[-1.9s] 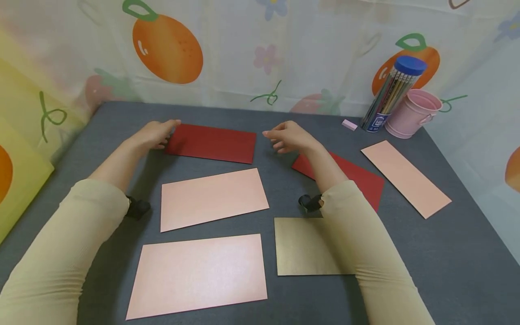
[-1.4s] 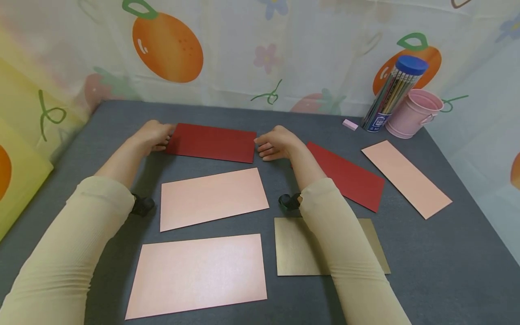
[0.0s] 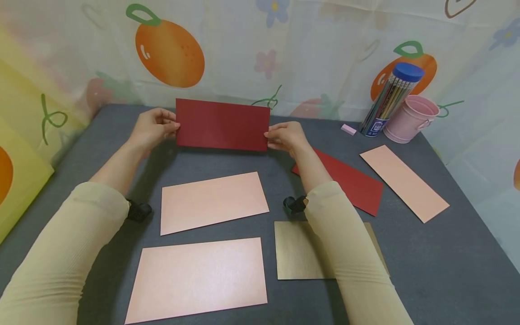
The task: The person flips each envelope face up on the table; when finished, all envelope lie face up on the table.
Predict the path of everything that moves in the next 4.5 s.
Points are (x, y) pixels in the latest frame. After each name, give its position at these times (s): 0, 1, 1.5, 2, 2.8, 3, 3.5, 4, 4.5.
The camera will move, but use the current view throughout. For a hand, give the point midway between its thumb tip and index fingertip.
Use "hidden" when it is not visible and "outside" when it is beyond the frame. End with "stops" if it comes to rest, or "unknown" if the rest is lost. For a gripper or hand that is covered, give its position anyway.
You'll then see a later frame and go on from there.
left hand: (176, 122) (175, 120) (172, 128) (173, 133) (173, 133) (173, 133) (175, 131) (203, 145) (211, 175)
right hand: (261, 133) (259, 125) (254, 130) (254, 133) (252, 135) (252, 134) (254, 132) (250, 147) (250, 168)

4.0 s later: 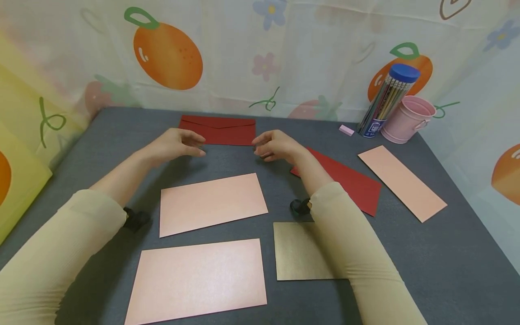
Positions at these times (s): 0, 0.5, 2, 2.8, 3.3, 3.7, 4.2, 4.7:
pink envelope: (213, 204) (213, 204) (213, 202) (229, 177) (229, 154) (228, 147) (222, 139) (221, 148)
left hand: (201, 147) (209, 177) (202, 193) (186, 163) (182, 156) (179, 150) (171, 143) (171, 144)
right hand: (249, 148) (249, 170) (251, 180) (267, 158) (270, 143) (269, 143) (268, 140) (264, 145)

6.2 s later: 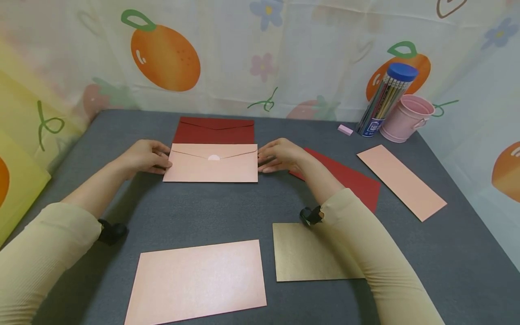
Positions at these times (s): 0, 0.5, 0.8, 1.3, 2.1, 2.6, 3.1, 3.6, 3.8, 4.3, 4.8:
pink envelope: (198, 282) (198, 282) (198, 282) (198, 282) (198, 282) (198, 282) (198, 282) (199, 283) (199, 281) (204, 256) (221, 216)
left hand: (168, 158) (167, 165) (168, 168) (172, 166) (225, 206) (236, 239) (230, 249) (228, 249) (229, 249) (220, 224) (202, 195)
right hand: (253, 153) (252, 156) (251, 157) (250, 158) (245, 196) (248, 229) (251, 246) (252, 248) (252, 247) (252, 220) (268, 191)

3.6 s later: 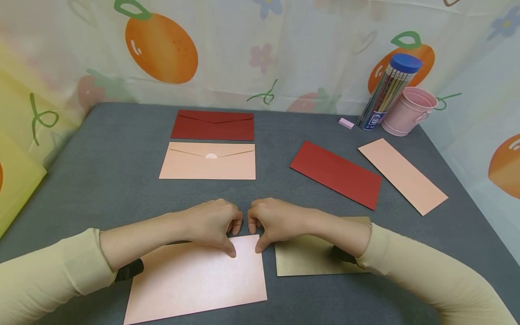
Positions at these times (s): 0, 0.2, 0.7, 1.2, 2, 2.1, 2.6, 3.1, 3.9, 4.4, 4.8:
pink envelope: (198, 278) (198, 277) (203, 252) (220, 211) (244, 177) (244, 174) (240, 157) (237, 146) (239, 157) (229, 176) (213, 197)
left hand: (228, 245) (228, 245) (219, 220) (200, 190) (188, 167) (188, 166) (187, 152) (183, 144) (187, 148) (177, 160) (167, 181)
right hand: (252, 244) (252, 242) (252, 216) (268, 186) (290, 162) (290, 160) (287, 162) (285, 152) (284, 152) (274, 163) (262, 180)

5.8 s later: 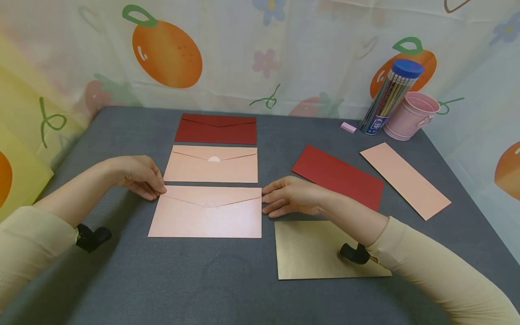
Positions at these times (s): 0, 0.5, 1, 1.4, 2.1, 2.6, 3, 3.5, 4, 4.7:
pink envelope: (208, 211) (208, 212) (237, 208) stops
red envelope: (340, 177) (340, 177) (340, 177) (340, 177) (340, 177) (340, 177) (340, 177) (338, 177) (333, 168) (329, 153)
left hand: (164, 192) (164, 191) (168, 165) (213, 148) (283, 150) (293, 153) (293, 157) (293, 161) (282, 158) (277, 151)
right hand: (259, 196) (258, 197) (272, 178) (296, 159) (352, 162) (379, 176) (383, 187) (378, 188) (370, 178) (367, 157)

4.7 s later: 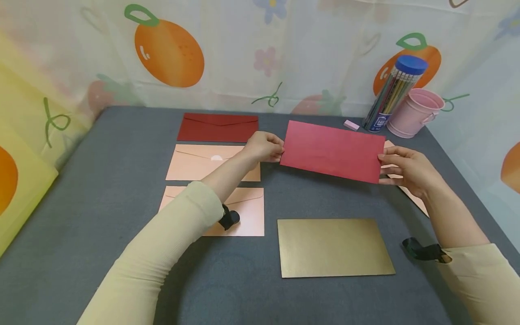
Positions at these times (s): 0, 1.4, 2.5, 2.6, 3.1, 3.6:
red envelope: (332, 151) (316, 128) (305, 131) stops
left hand: (280, 149) (269, 131) (261, 133) (262, 134) (266, 134) (268, 134)
right hand: (370, 155) (352, 134) (338, 138) stops

